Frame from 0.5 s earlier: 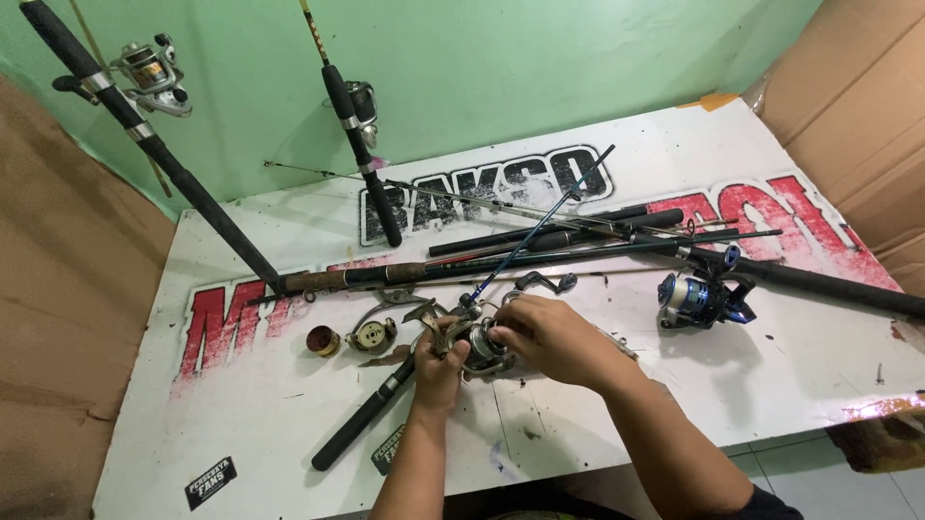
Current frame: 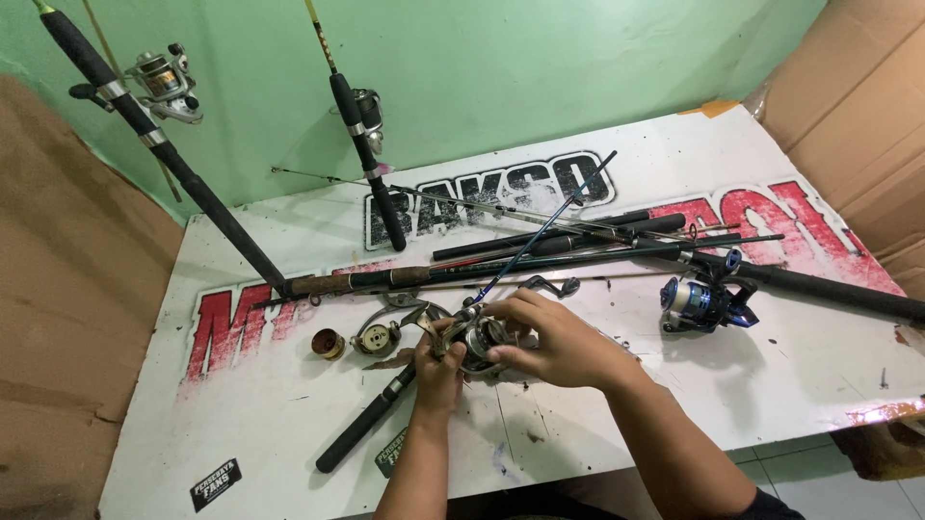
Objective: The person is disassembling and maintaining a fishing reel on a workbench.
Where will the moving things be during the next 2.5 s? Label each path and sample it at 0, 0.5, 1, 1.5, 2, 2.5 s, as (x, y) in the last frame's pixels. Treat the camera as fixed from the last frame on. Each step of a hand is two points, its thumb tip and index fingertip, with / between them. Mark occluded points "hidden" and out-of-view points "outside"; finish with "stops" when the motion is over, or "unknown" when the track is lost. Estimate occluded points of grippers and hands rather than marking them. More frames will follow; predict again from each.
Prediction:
silver spinning reel: (474, 345) (475, 343) (474, 344) (457, 334) (459, 321) (471, 324)
small round drag knob cap: (494, 335) (494, 337) (493, 337) (562, 305) (566, 313) (571, 320)
left hand: (459, 338)/(457, 321) (455, 336)/(454, 319) (458, 337)/(455, 322) (428, 335)/(438, 317) (458, 335)/(445, 314) (478, 350)/(453, 320)
right hand: (491, 353)/(484, 317) (503, 347)/(482, 331) (504, 348)/(487, 327) (561, 320)/(555, 292) (552, 309)/(559, 291) (479, 339)/(482, 301)

